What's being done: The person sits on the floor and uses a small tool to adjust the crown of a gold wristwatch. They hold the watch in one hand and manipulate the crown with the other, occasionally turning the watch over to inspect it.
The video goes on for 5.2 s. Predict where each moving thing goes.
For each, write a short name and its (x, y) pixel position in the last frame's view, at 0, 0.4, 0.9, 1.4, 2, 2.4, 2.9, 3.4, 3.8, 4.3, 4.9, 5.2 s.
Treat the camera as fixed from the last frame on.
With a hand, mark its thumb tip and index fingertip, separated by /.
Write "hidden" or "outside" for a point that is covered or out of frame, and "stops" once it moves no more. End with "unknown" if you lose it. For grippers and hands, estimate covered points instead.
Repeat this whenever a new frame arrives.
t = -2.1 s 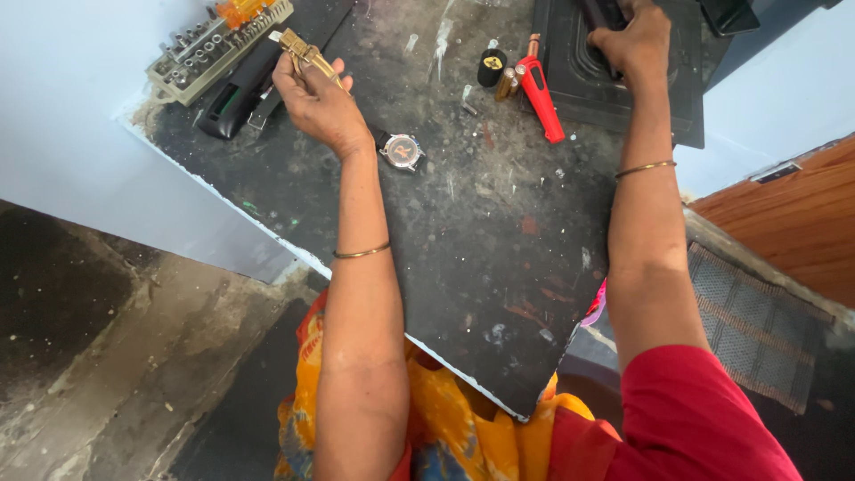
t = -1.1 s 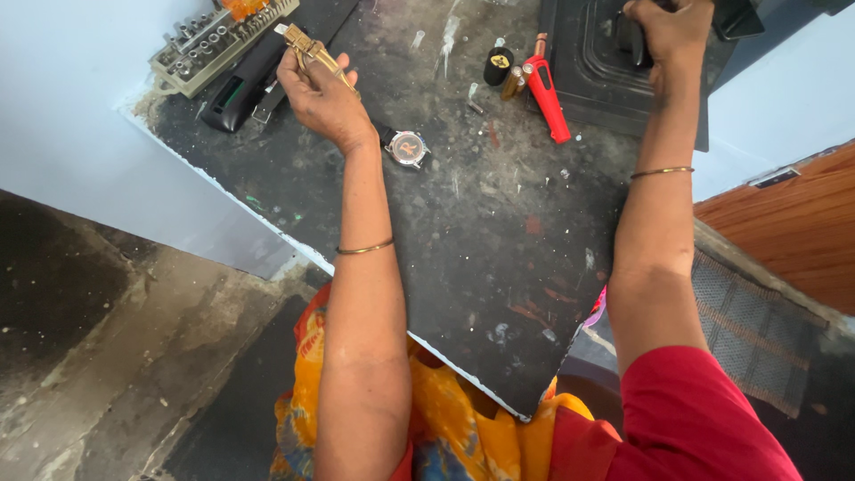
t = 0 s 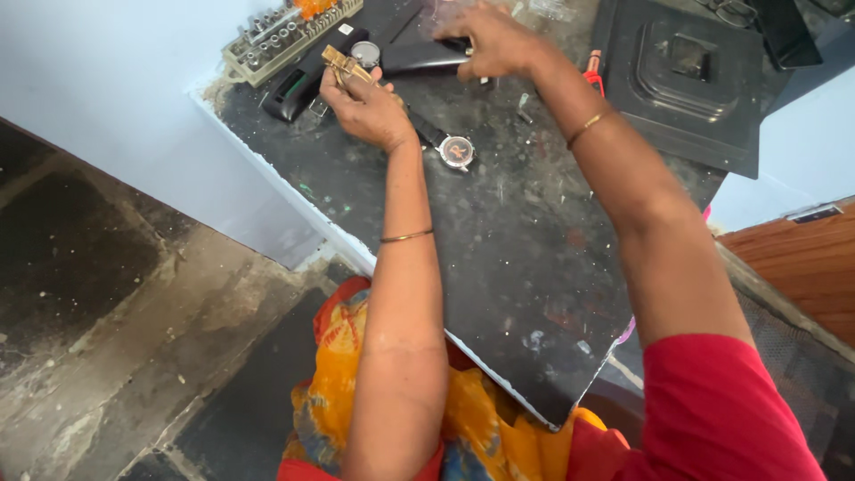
black remote with exposed batteries: (427, 56) (428, 49) (446, 52) stops
black square plastic tray: (683, 75) (683, 75) (683, 75) (683, 75) (683, 75) (691, 76) (696, 69) (709, 66) (723, 66) (817, 91) (854, 115) (817, 108)
right hand: (464, 77)/(437, 34) (461, 71)/(434, 30) (501, 26)/(511, 7) (765, 42)/(771, 37) (760, 138)/(765, 137) (751, 148)/(747, 147) (767, 126)/(755, 133) (799, 109)/(773, 108) (827, 107)/(800, 102) outside outside outside

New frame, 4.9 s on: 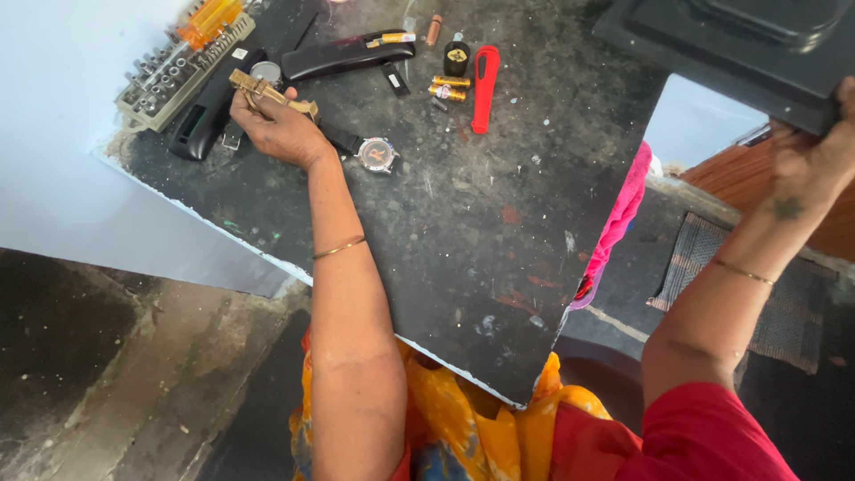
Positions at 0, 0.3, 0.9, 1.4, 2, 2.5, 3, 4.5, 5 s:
black square plastic tray: (741, 33) (702, 34) (626, 35) (615, 30) stops
red plastic tool: (484, 88) (484, 88) (484, 88) (484, 88) (484, 88) (490, 42) (483, 9) hidden (489, 14)
gold AA battery: (448, 94) (448, 94) (448, 94) (448, 94) (448, 94) (448, 94) (448, 94) (448, 94) (427, 91)
right hand: (854, 76)/(828, 65) (787, 96)/(771, 89) (701, 92)/(686, 85) (681, 86)/(668, 90) (521, 110)/(483, 99) (514, 50)/(510, 25) outside unknown

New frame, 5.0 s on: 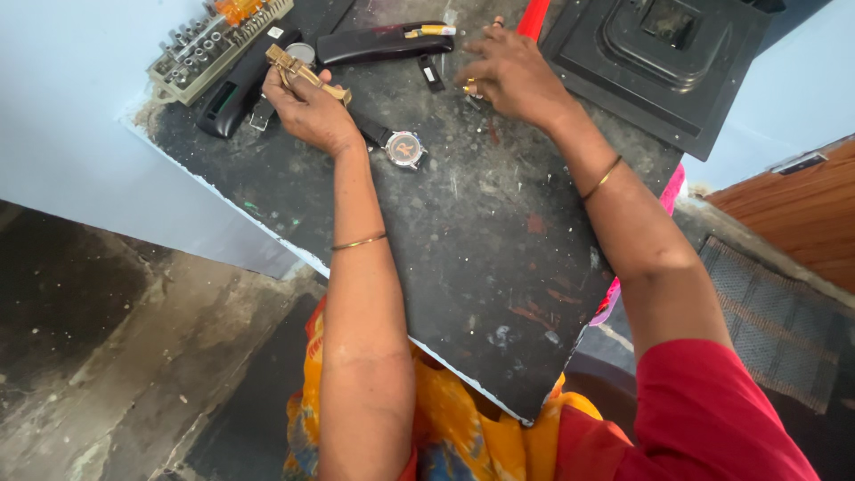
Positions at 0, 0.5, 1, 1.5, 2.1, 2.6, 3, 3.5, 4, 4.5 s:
gold wristwatch: (301, 71) (303, 72) (301, 70) (302, 70) (303, 65) (380, 38) (430, 52) (445, 75) (449, 81) (453, 86)
gold AA battery: (472, 90) (489, 78) (488, 77) hidden hidden hidden hidden hidden hidden hidden
small metal screwdriver bit: (474, 104) (474, 104) (474, 104) (470, 101) (461, 85) (443, 47) hidden hidden hidden hidden
left hand: (290, 74)/(282, 62) (292, 76)/(284, 62) (293, 75)/(282, 59) (293, 75)/(282, 59) (293, 70)/(277, 52) (363, 32)/(356, 5) (423, 54)/(422, 27) (440, 65)/(444, 50) (447, 72)/(454, 55) (450, 71)/(456, 68)
right hand: (472, 95)/(458, 82) (496, 78)/(484, 71) (487, 60)/(479, 58) (475, 95)/(471, 91) (468, 90)/(468, 85) (462, 51)/(447, 49) (431, 92)/(440, 82) (459, 57)/(475, 51) (470, 47)/(474, 56) (466, 44)/(464, 48)

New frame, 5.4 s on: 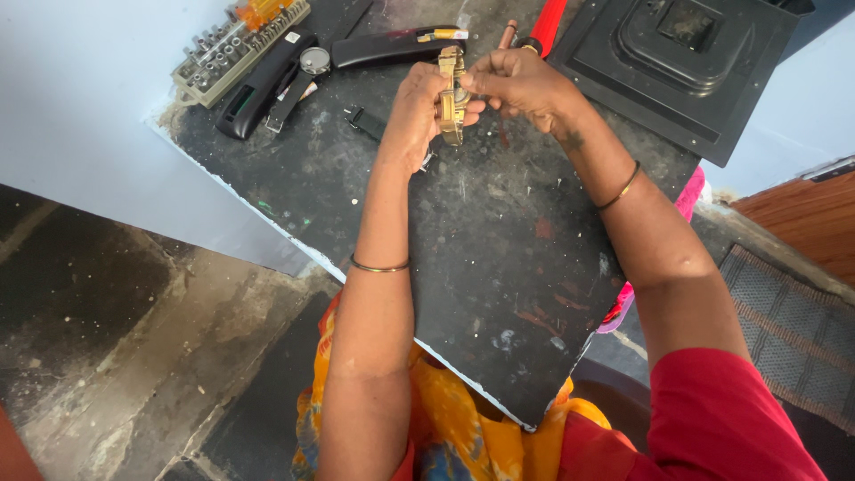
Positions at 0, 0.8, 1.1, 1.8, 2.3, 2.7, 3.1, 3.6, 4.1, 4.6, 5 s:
gold wristwatch: (454, 96) (459, 97) (460, 95) (464, 98) (464, 99) (464, 96) (462, 101) (469, 78) (470, 80) (463, 92) (465, 93)
left hand: (444, 73)/(448, 77) (438, 77)/(445, 79) (443, 76)/(444, 83) (475, 109)/(441, 65) (466, 94)/(438, 65) (455, 88)/(433, 66) (445, 85)/(429, 67) (477, 106)/(443, 95) (469, 103)/(448, 95) (467, 79)/(451, 81) (465, 91)/(457, 81)
right hand: (466, 80)/(469, 85) (467, 90)/(466, 91) (468, 89)/(468, 91) (473, 80)/(472, 88) (475, 82)/(476, 91) (478, 80)/(477, 89) (472, 88)/(472, 94) (483, 70)/(485, 81) (483, 71)/(482, 79) (477, 79)/(476, 88) (476, 79)/(477, 86)

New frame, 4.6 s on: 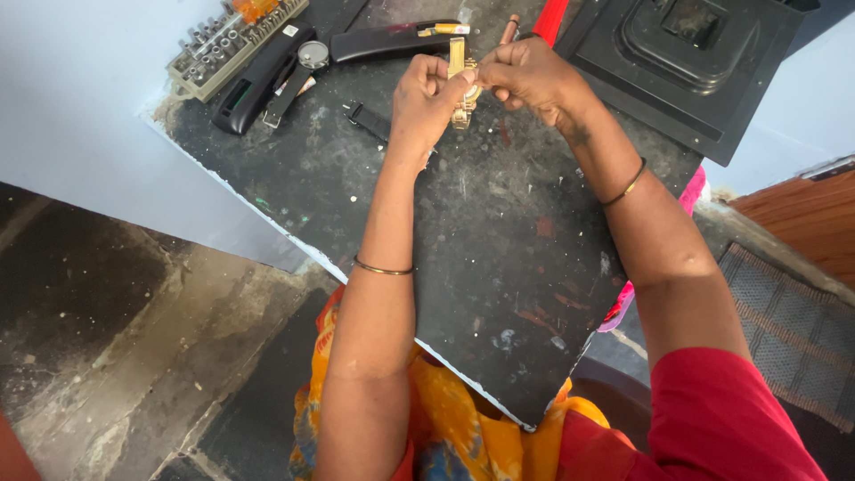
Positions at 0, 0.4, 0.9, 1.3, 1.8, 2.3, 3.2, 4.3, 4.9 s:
gold wristwatch: (465, 87) (467, 88) (456, 78) (453, 72) (452, 69) (449, 62) stops
small metal screwdriver bit: hidden hidden hidden (479, 67) (470, 64) (466, 63) (463, 55) stops
left hand: (469, 74)/(453, 75) (467, 86)/(459, 76) (454, 74)/(446, 66) (448, 68)/(442, 64) (446, 66)/(441, 62) (442, 61)/(435, 54) stops
right hand: (479, 74)/(478, 82) (478, 74)/(479, 80) (496, 53)/(487, 34) (487, 60)/(485, 52) (477, 56)/(478, 53) (479, 58)/(471, 50) stops

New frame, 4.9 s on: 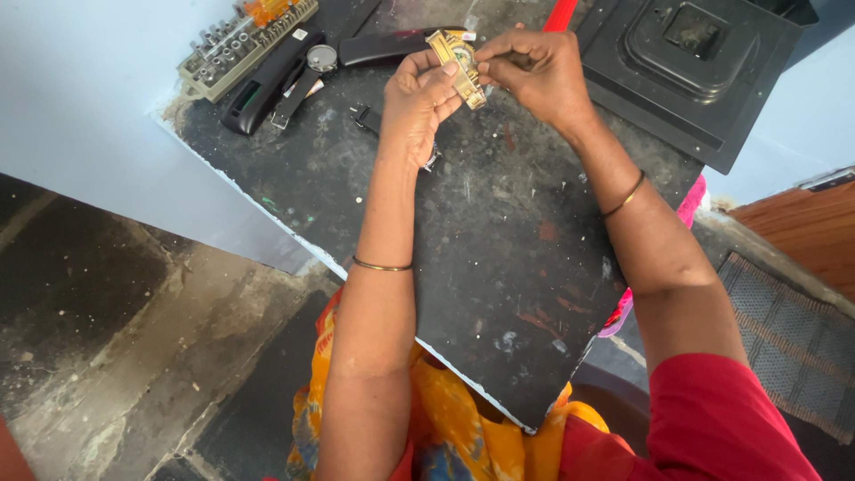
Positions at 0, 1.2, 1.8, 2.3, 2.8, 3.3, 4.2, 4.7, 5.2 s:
small metal screwdriver bit: (476, 63) (468, 75) (465, 75) (464, 72) (467, 75) (470, 77) stops
left hand: (452, 66)/(446, 56) (445, 56)/(447, 58) (441, 67)/(440, 61) (452, 78)/(456, 63) (451, 76)/(456, 65) (464, 83)/(465, 74) (461, 78)/(447, 85) (447, 75)/(437, 80) (447, 74)/(442, 54)
right hand: (485, 62)/(479, 55) (478, 70)/(472, 62) (472, 76)/(469, 68) (476, 70)/(474, 64) (490, 61)/(480, 57) (470, 76)/(473, 86) (471, 73)/(470, 85) (491, 72)/(481, 67) (479, 85)/(477, 75)

